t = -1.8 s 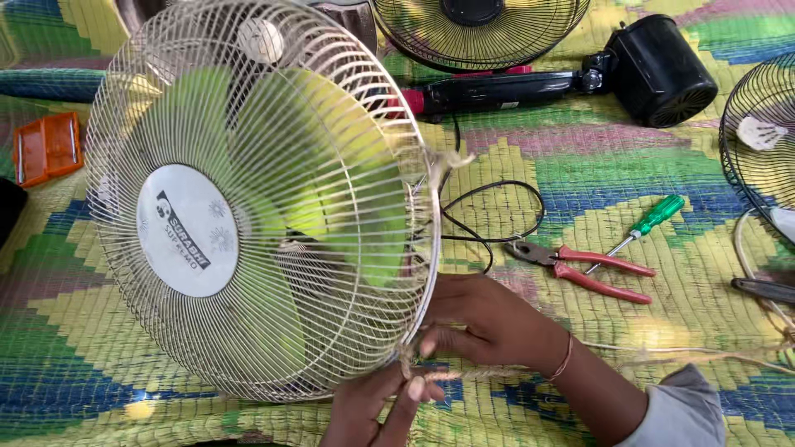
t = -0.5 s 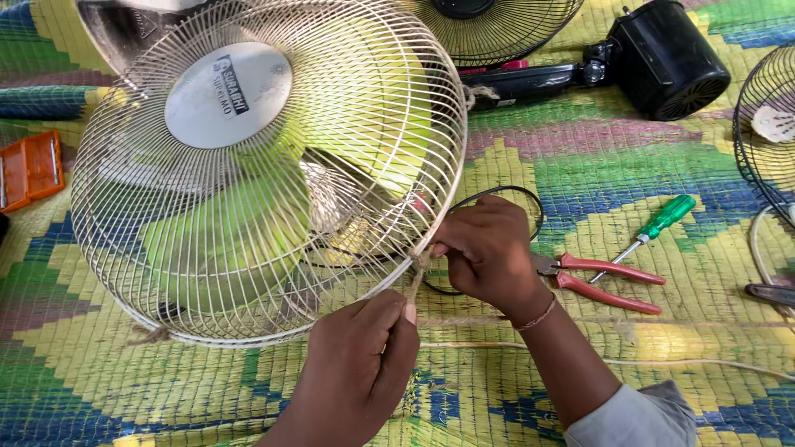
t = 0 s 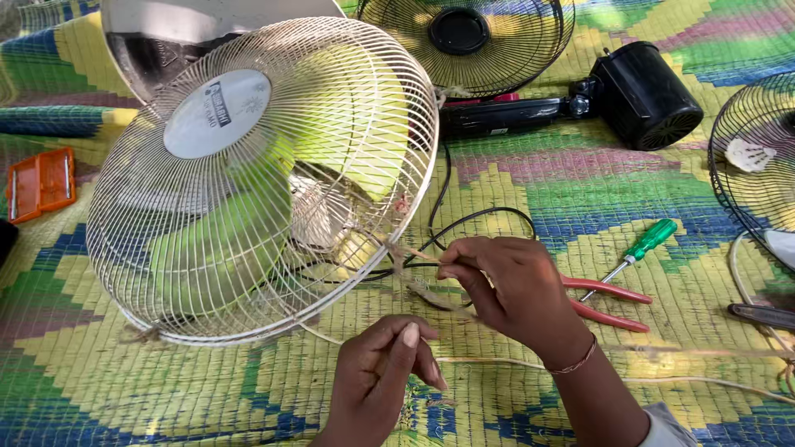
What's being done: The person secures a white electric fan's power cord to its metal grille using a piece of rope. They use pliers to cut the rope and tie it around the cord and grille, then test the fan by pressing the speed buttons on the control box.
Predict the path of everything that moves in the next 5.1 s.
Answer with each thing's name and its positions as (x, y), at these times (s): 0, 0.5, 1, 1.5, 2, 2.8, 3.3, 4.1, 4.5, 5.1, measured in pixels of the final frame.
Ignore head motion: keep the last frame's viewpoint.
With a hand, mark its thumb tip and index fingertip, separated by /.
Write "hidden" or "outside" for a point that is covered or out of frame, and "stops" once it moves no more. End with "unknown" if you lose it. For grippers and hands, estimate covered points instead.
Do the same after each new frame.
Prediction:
white fan with green blades: (263, 180) (257, 186) (271, 190) (282, 193) (282, 203) (274, 209) (281, 218) (288, 234) (283, 240) (278, 231)
brown jute rope: (425, 288) (409, 282) (419, 310) (427, 305) (420, 299) (412, 310) (429, 340) (416, 383) (419, 381) (415, 414)
left hand: (408, 331)/(433, 334) (376, 281)/(405, 269) (406, 303)/(403, 291) (413, 304)/(418, 298) (411, 315)/(411, 299) (415, 313)/(424, 313) (421, 326)/(433, 326) (409, 376)/(421, 348) (409, 371)/(413, 349) (403, 415)/(413, 414)
right hand: (446, 269)/(449, 261) (433, 289)/(429, 283) (446, 292)/(435, 291) (429, 324)/(447, 313) (418, 309)/(434, 286) (421, 314)/(415, 290) (441, 325)/(421, 311) (418, 354)/(410, 332) (420, 364)/(410, 356) (415, 337)/(400, 322)

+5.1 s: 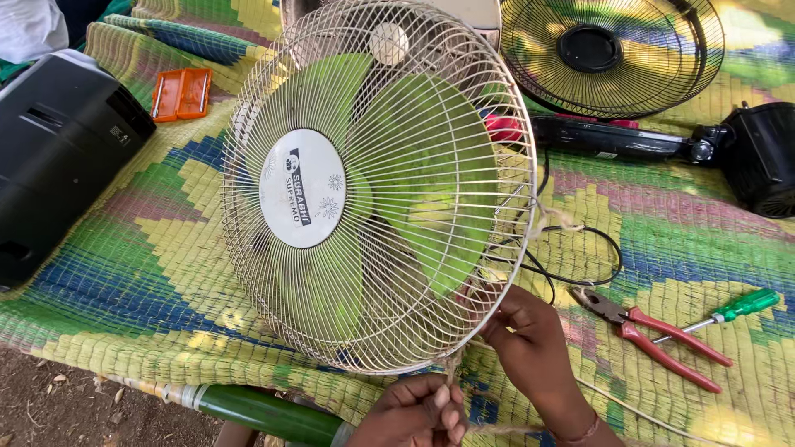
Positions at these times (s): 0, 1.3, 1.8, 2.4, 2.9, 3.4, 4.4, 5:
white fan with green blades: (376, 186) (380, 136) (383, 143) (393, 169) (384, 176) (391, 179) (406, 168) (405, 164)
brown jute rope: (457, 395) (581, 274) (600, 293) (605, 285) (595, 314) (617, 330) (644, 249) (637, 229)
red-handled pliers: (646, 333) (646, 333) (648, 306) outside (661, 402) (598, 396) (691, 275) (694, 266)
left hand: (445, 392)/(455, 394) (554, 221)/(561, 208) (551, 225)/(559, 183) (569, 280)/(568, 267) (582, 301)/(585, 293) (605, 319)/(607, 327) (646, 209)/(655, 208) (646, 200)/(645, 198)
right hand: (477, 324)/(467, 305) (694, 256)/(694, 251) (638, 326)/(668, 315) outside outside/(627, 429) (626, 446)/(573, 406) (676, 316)/(664, 307) (668, 299)/(663, 298)

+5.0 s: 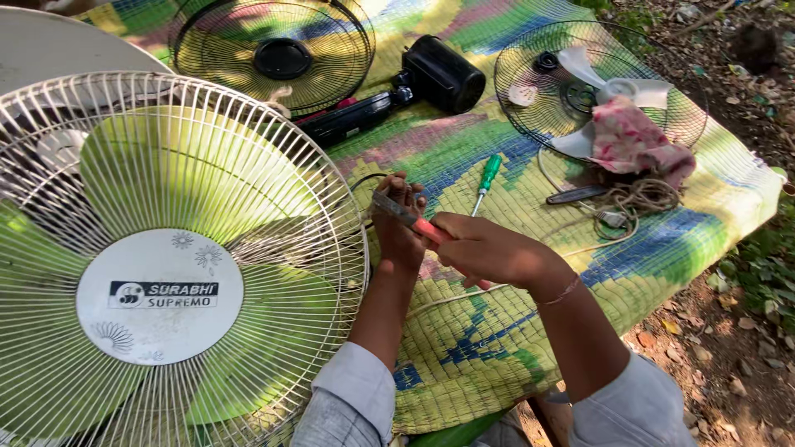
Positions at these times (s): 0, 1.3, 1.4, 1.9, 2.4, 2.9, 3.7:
brown jute rope: (404, 205) (412, 203) (409, 203) (487, 247) (487, 249) (436, 198) (524, 160)
red-handled pliers: (425, 230) (413, 230) (413, 228) (416, 232) (421, 236) (452, 194) (492, 172)
left hand: (395, 181)/(395, 179) (409, 191)/(404, 192) (402, 191)/(404, 191) (399, 199)/(411, 195) (401, 199)/(415, 197) (428, 199)/(434, 194) (481, 192)/(489, 187)
right hand: (438, 253)/(438, 252) (411, 236)/(424, 235) (406, 242)/(421, 246) (401, 260)/(433, 273) (408, 259)/(427, 273) (465, 188)/(438, 210) (486, 172)/(476, 188)

